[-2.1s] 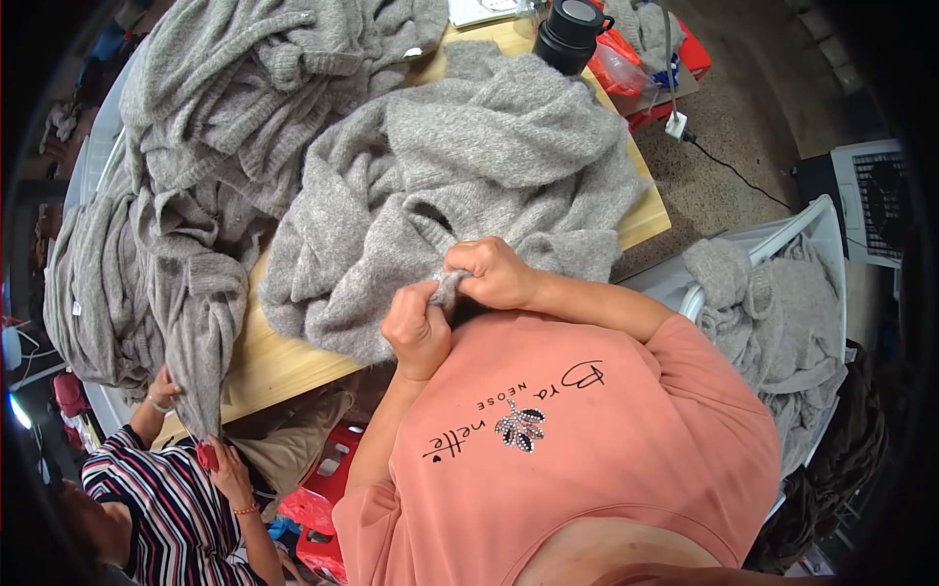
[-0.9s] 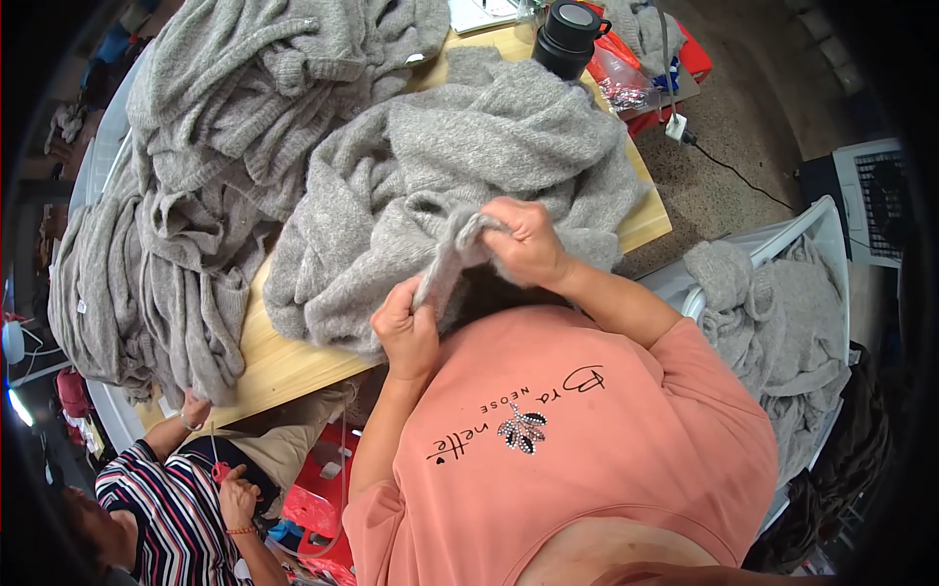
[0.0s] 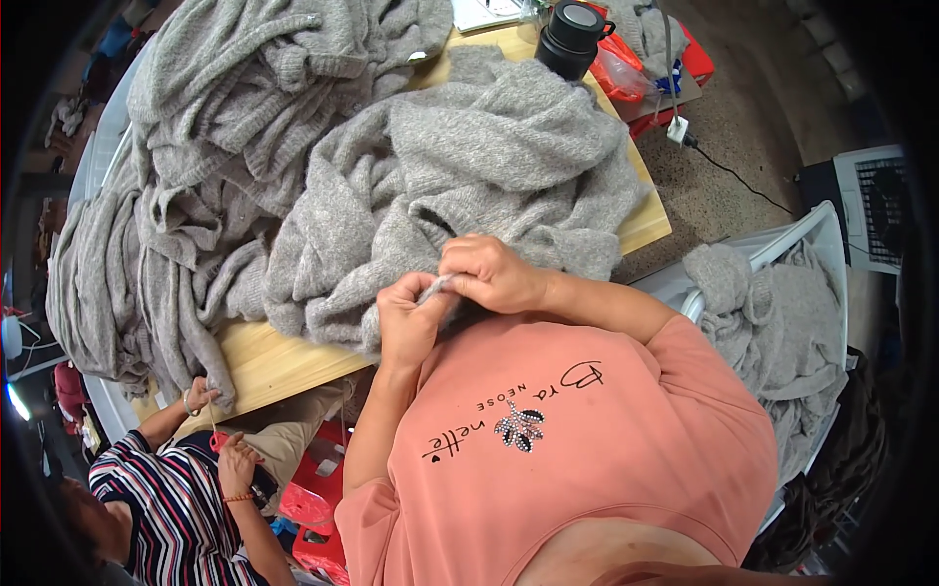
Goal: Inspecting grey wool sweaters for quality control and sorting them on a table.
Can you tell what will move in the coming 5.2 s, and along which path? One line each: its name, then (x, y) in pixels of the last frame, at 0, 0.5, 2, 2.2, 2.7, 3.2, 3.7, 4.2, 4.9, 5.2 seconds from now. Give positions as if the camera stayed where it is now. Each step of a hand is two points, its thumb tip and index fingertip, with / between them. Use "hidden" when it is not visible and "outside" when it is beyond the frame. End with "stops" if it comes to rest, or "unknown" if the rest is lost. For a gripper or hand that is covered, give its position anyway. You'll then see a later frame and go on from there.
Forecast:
grey wool buttoned sweater: (433, 252) (451, 243) (444, 244) (436, 244) (433, 248) (434, 248) (433, 249) (449, 252) (434, 253) (435, 251)
left hand: (446, 290)/(447, 291) (382, 263)/(385, 259) (443, 274)/(444, 264) (438, 275)/(438, 261) (429, 287)/(433, 275) (425, 282)/(432, 273) (426, 296)/(435, 286) (420, 282)/(421, 276) (443, 286)/(444, 286) (442, 288)/(444, 283)
right hand: (451, 286)/(450, 279) (497, 274)/(503, 237) (470, 275)/(457, 271) (459, 279)/(451, 270) (461, 278)/(446, 272) (458, 276)/(464, 273) (468, 284)/(456, 276) (480, 242)/(476, 235) (456, 285)/(458, 284) (454, 281)/(453, 278)

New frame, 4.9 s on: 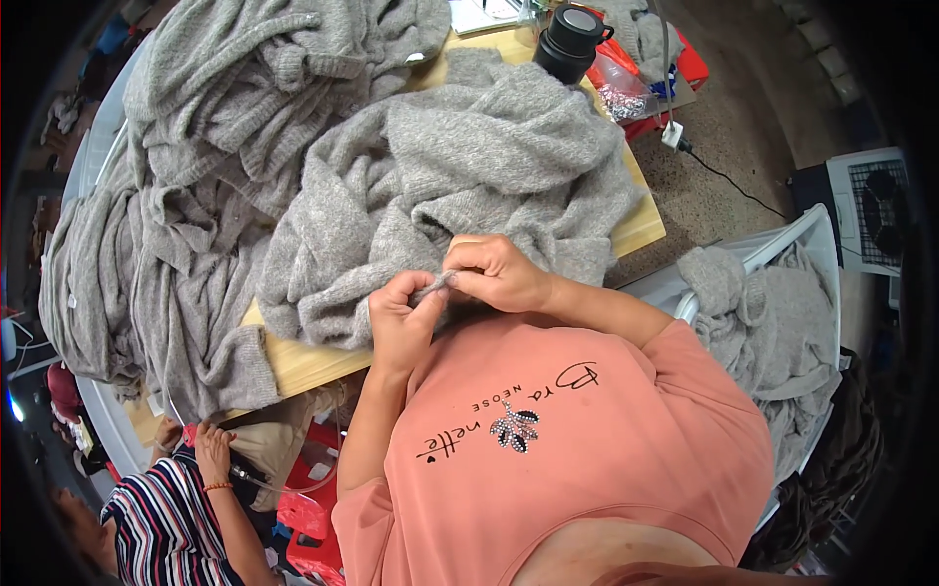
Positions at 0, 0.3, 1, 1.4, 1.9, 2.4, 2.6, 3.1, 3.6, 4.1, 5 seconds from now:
grey wool buttoned sweater: (431, 255) (433, 253) (466, 253) (465, 256) (449, 253) (448, 249) (494, 224) (456, 287) (461, 295) (449, 291) (450, 296)
left hand: (440, 288)/(441, 288) (440, 291)/(441, 285) (389, 281)/(397, 272) (394, 278)/(398, 273) (427, 280)/(424, 274) (441, 286)/(443, 285) (432, 287)/(425, 268) (438, 305)/(438, 291) (433, 298)/(440, 287) (427, 294)/(429, 288) (427, 292)/(425, 287)
right hand: (454, 287)/(456, 286) (451, 283)/(450, 280) (526, 246)/(521, 234) (527, 262)/(504, 247) (502, 297)/(487, 289) (474, 291)/(469, 282) (471, 285)/(453, 276) (464, 285)/(458, 279) (465, 294)/(461, 291) (460, 286)/(453, 277) (465, 287)/(454, 282)

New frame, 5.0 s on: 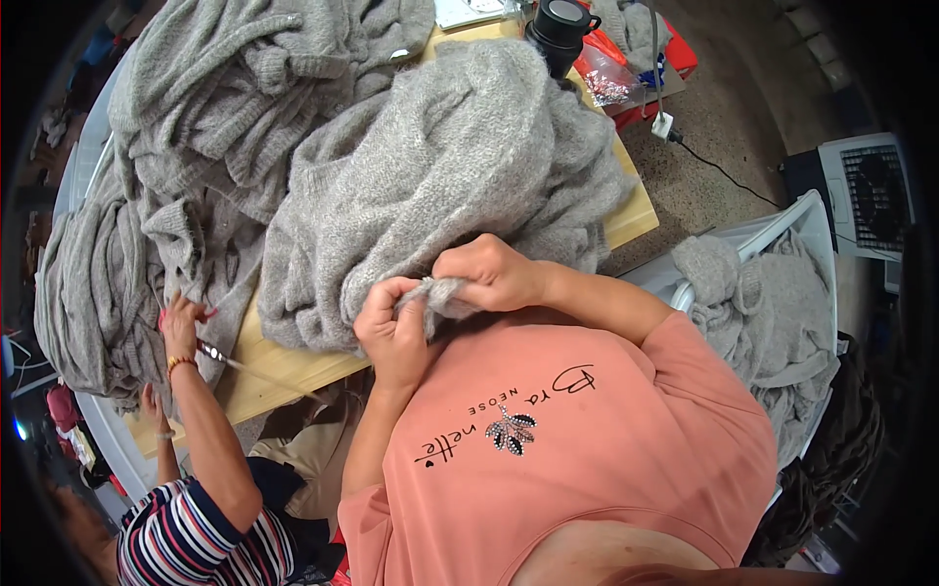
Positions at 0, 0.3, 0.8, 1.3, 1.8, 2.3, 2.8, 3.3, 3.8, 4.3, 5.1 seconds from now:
grey wool buttoned sweater: (442, 296) (454, 290) (440, 294) (439, 299) (455, 278) (452, 299) (442, 302) (450, 296) (447, 295) (434, 288) (450, 300)
left hand: (417, 292)/(416, 287) (424, 297)/(427, 297) (444, 302)/(443, 295) (449, 303)/(447, 304) (388, 284)/(391, 288) (439, 284)/(448, 282) (433, 287)/(436, 280) (432, 295)/(432, 283) (425, 288)/(428, 283) (418, 286)/(419, 281) (439, 301)/(436, 299)
right hand: (456, 286)/(445, 281) (483, 276)/(456, 271) (452, 295)/(454, 291) (448, 291)/(452, 290) (511, 271)/(494, 254) (477, 297)/(469, 296) (462, 294)/(456, 291) (469, 282)/(444, 275) (461, 285)/(447, 278) (447, 268)/(443, 264) (451, 282)/(456, 282)

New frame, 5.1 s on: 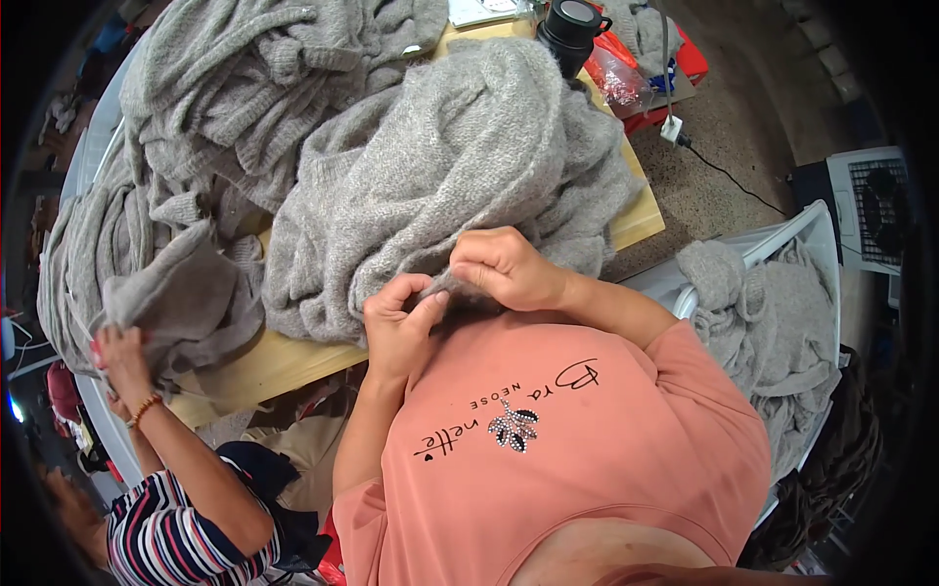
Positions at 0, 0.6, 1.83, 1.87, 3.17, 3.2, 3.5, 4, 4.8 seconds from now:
left hand: (442, 293)/(439, 291) (445, 299)/(442, 292) (426, 283)/(427, 275) (421, 283)/(422, 274) (440, 275)/(450, 273) (440, 276)/(449, 273) (442, 276)/(448, 271) (439, 277)/(438, 264) (440, 280)/(440, 274)
right hand: (455, 274)/(460, 275) (446, 281)/(450, 284) (469, 287)/(458, 266) (478, 292)/(461, 259) (474, 288)/(467, 283) (473, 289)/(466, 282) (470, 285)/(465, 279) (470, 264)/(442, 254) (465, 271)/(463, 265)

